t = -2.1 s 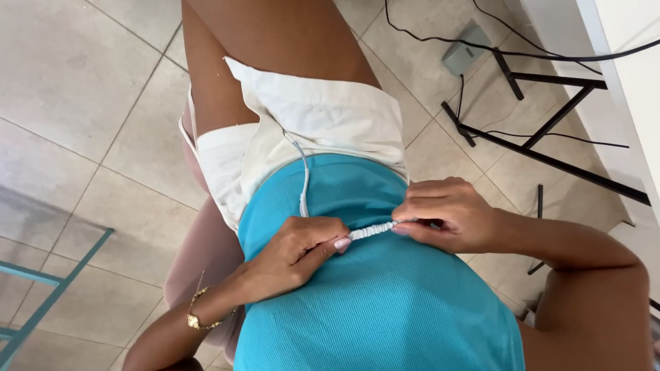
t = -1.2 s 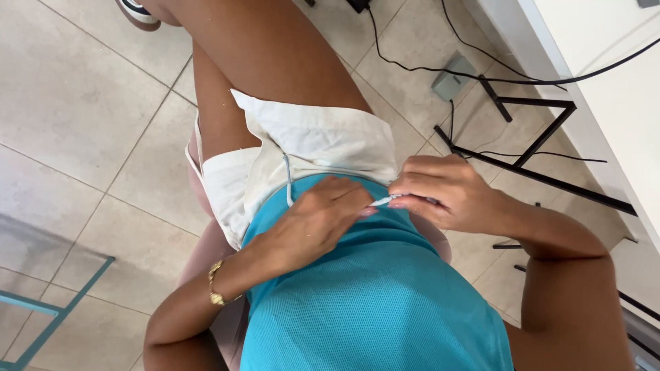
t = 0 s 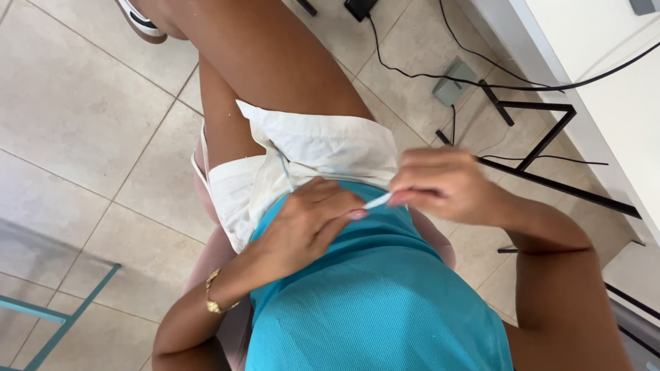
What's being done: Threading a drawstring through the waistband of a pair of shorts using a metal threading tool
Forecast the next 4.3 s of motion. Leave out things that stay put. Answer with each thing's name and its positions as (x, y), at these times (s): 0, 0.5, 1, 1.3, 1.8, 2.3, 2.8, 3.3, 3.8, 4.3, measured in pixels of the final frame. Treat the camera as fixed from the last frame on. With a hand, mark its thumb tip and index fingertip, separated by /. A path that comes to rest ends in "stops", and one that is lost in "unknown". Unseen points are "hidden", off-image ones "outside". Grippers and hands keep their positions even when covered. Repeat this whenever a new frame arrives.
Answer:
pale blue fabric drawstring: (375, 202) (374, 205) (376, 204) (369, 201) (351, 188) (353, 193) (360, 197) (367, 194) (356, 194) (346, 188)
left hand: (360, 212)/(366, 217) (359, 206)/(373, 207) (352, 214)/(369, 214) (366, 211)/(376, 196) (342, 198)/(352, 198) (354, 198)/(357, 198) (360, 201)/(358, 208) (355, 202)/(359, 215) (347, 203)/(348, 214) (333, 194)/(341, 211)
right hand: (389, 197)/(393, 202) (369, 219)/(374, 201) (401, 190)/(394, 196) (378, 201)/(376, 197) (387, 174)/(381, 160) (369, 187)/(361, 182) (366, 195)/(364, 192) (384, 185)/(387, 185) (369, 190)/(367, 190) (363, 191)/(357, 180)

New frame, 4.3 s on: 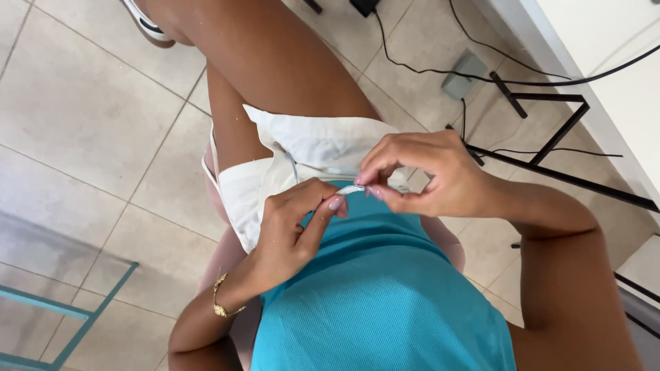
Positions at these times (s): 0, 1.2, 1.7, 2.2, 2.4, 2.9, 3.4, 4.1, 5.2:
pale blue fabric drawstring: (349, 191) (349, 185) (349, 185) (349, 169) (347, 168) (350, 178) (350, 173) (366, 176) (370, 180)
left hand: (335, 197)/(344, 213) (347, 191)/(356, 195) (347, 190)/(358, 197) (345, 181)/(355, 187) (339, 177)/(351, 185) (336, 183)/(344, 184) (315, 191)/(329, 201) (352, 178)/(365, 171) (353, 186)/(367, 189)
right hand: (365, 194)/(359, 183) (359, 183)/(352, 184) (357, 170)/(348, 177) (358, 152)/(356, 154) (377, 122)/(371, 122) (367, 184)/(355, 135) (388, 153)/(391, 148) (366, 195)/(376, 160) (381, 173)/(380, 171)

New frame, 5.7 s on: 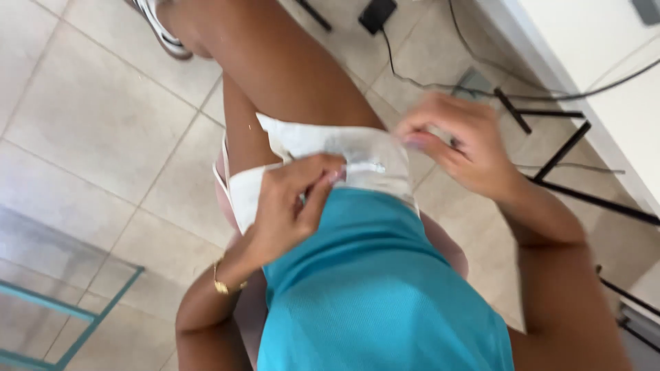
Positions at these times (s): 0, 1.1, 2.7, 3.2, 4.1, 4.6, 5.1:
pale blue fabric drawstring: (358, 168) (354, 191) hidden (341, 214) (350, 152) (359, 144) (348, 143)
small metal threading tool: hidden (359, 189) hidden (356, 155) (310, 129) hidden hidden
left hand: (334, 172)/(346, 174) (354, 190)/(360, 187) unknown
right hand: (403, 138)/(400, 137) (371, 185)/(369, 187) (368, 139)/(364, 136) (384, 167)/(377, 158) (405, 129)/(408, 120) (366, 137)/(369, 129) (364, 143)/(367, 138)

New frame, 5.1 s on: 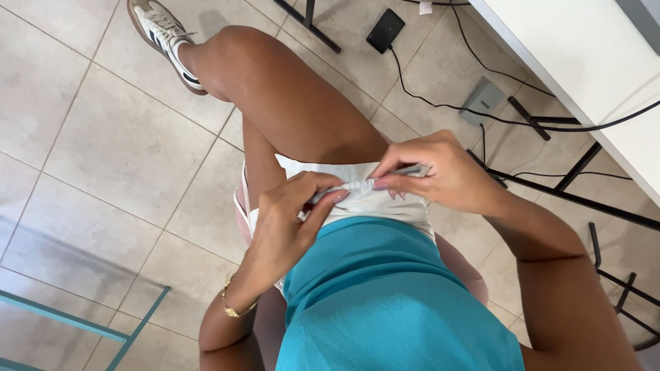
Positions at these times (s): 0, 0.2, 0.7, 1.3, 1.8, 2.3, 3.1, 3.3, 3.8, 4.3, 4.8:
pale blue fabric drawstring: (357, 188) (353, 184) (372, 177) (338, 193) (308, 177) (312, 132) (308, 148) (303, 148) (301, 144) (287, 138) (271, 138)
left hand: (345, 191)/(346, 184) (325, 195)/(325, 193) (333, 198)/(334, 199) (314, 191)/(312, 191) (287, 169)/(292, 181) (241, 148)/(287, 122) (282, 116)/(297, 113) (266, 111)/(281, 106) (262, 111)/(280, 86) (251, 113)/(270, 95) (208, 100)/(232, 85)
right hand: (373, 186)/(375, 181) (389, 173)/(391, 169) (425, 150)/(429, 151) (393, 182)/(381, 166) (324, 179)/(327, 190) (333, 167)/(330, 174) (328, 170)/(323, 182) (332, 176)/(327, 188) (329, 173)/(320, 177) (322, 172)/(317, 185) (347, 191)/(342, 202)

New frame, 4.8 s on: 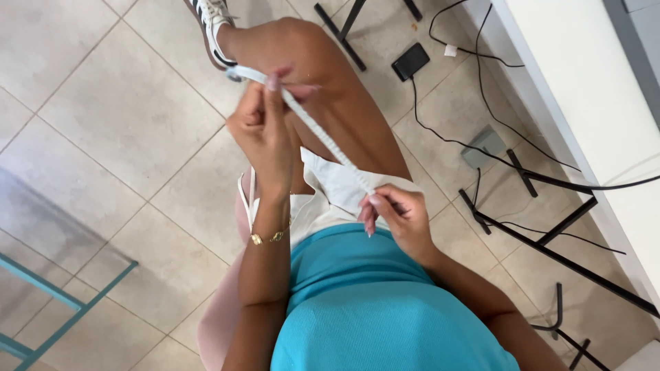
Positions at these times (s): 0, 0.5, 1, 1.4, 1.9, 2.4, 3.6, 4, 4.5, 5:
pale blue fabric drawstring: (316, 128) (346, 127) (330, 111) (328, 101) (339, 105) (329, 108) (333, 143) (335, 146) (327, 161) (337, 147)
left hand: (276, 76)/(297, 69) (386, 140)/(399, 157) (374, 130)/(392, 131) (344, 103)/(368, 112) (387, 146)/(390, 138) (382, 130)/(381, 143) (395, 185)/(391, 198) (391, 188)/(389, 202) (363, 181)/(368, 194) (384, 184)/(384, 181)
right hand: (370, 195)/(360, 205) (377, 169)/(365, 159) (377, 164)/(368, 180) (382, 185)/(371, 205) (386, 170)/(372, 186) (382, 157)/(372, 173) (399, 188)/(397, 199) (414, 186)/(412, 196) (463, 160)/(449, 160) (400, 180)/(394, 170)

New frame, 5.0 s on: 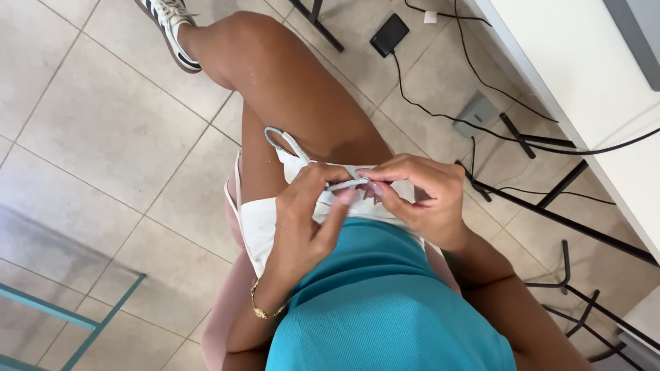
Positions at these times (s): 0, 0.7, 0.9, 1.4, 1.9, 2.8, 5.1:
pale blue fabric drawstring: (302, 154) (299, 154) (296, 155) (290, 159) (285, 156) (289, 154) (341, 261)
left hand: (355, 187)/(356, 184) (334, 184)/(345, 189) (336, 188)/(347, 192) (346, 191)/(353, 190) (342, 188)/(342, 188) (343, 185)/(340, 176) (349, 331)/(385, 324)
right hand: (373, 179)/(365, 170) (370, 173)/(366, 168) (361, 181)/(357, 179) (360, 181)/(357, 181) (362, 187)/(365, 188) (361, 176)/(357, 171) (395, 173)/(380, 167)

